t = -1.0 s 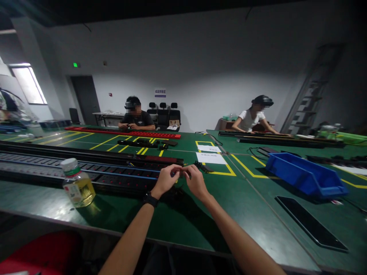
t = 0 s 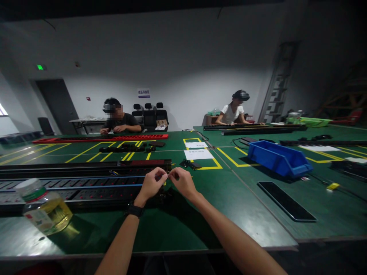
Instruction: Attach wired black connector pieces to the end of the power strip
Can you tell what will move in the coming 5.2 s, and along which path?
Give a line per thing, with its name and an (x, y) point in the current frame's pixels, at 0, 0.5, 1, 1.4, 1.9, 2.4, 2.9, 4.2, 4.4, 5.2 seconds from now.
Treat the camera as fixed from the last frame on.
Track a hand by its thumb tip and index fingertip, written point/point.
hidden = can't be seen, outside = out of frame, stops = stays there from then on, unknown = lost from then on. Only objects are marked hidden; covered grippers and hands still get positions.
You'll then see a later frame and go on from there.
left hand: (167, 175)/(166, 176) (161, 171)/(161, 174) (161, 172)/(162, 174) (162, 173)/(163, 175) (164, 174)/(164, 175) (164, 173)/(164, 176) (161, 176)/(163, 177) (164, 179)/(167, 179) stops
right hand: (171, 175)/(170, 177) (180, 172)/(180, 174) (178, 174)/(178, 176) (177, 176)/(177, 177) (177, 176)/(177, 177) (176, 178)/(177, 178) (176, 178)/(176, 179) (203, 167)/(204, 162) (196, 171)/(198, 161) (200, 168)/(204, 169)

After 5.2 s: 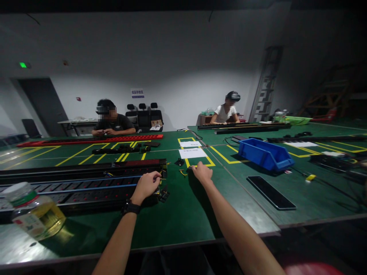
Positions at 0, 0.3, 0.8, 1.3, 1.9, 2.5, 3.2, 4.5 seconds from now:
black connector with yellow wires: (190, 169) (190, 169) (173, 167) (168, 175) (165, 181) stops
right hand: (194, 166)/(198, 167) (193, 165)/(193, 164) (177, 168)/(176, 168) (172, 177)/(171, 174) (171, 187)/(161, 180) (170, 187)/(160, 178) (178, 174)/(179, 173) (172, 161)/(170, 162)

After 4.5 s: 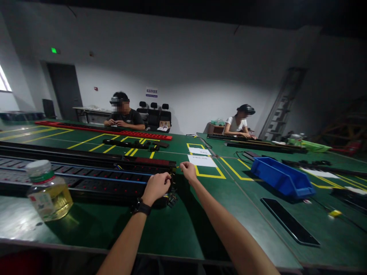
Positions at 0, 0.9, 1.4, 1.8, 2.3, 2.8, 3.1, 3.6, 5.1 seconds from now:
black connector with yellow wires: hidden hidden hidden hidden (187, 169) (190, 167) (186, 165) (183, 167) (179, 171)
right hand: (182, 165)/(180, 166) (183, 165)/(181, 167) (182, 166)/(181, 167) (182, 166)/(182, 164) (188, 172)/(190, 164) (192, 170)/(193, 168) (189, 168)/(188, 167) (185, 169)/(184, 168) (181, 179)/(180, 177)

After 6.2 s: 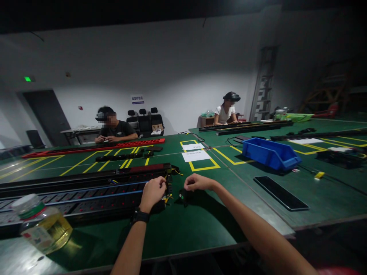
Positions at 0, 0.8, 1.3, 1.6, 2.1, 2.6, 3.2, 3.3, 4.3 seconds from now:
black connector with yellow wires: (183, 196) (198, 176) stops
right hand: (185, 190)/(186, 190) (176, 200)/(168, 193) (173, 197)/(167, 198) (174, 198)/(166, 201) (171, 201)/(163, 202) (178, 181)/(180, 185) (172, 194)/(167, 180) (171, 193)/(170, 184) unknown

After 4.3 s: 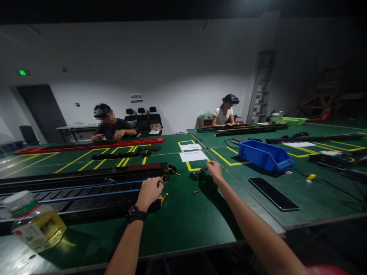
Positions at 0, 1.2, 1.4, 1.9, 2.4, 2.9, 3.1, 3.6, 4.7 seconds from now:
left hand: (160, 182)/(163, 185) (160, 182)/(163, 183) (160, 182)/(164, 184) (159, 182)/(164, 184) (160, 181)/(163, 183) (159, 181)/(161, 184) (157, 179)/(159, 181) (161, 177)/(164, 176) (169, 180)/(171, 182)

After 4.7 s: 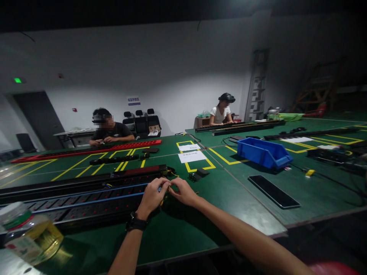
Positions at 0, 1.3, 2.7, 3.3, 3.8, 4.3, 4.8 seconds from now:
left hand: (167, 183)/(169, 184) (165, 184)/(165, 190) (166, 186)/(166, 190) (172, 233)/(174, 240) (173, 236)/(175, 242) stops
right hand: (169, 188)/(168, 189) (190, 181)/(192, 182) (192, 176)/(194, 180) (173, 171)/(173, 170) (174, 172)/(177, 175) (173, 175)/(173, 178) (176, 177)/(176, 181)

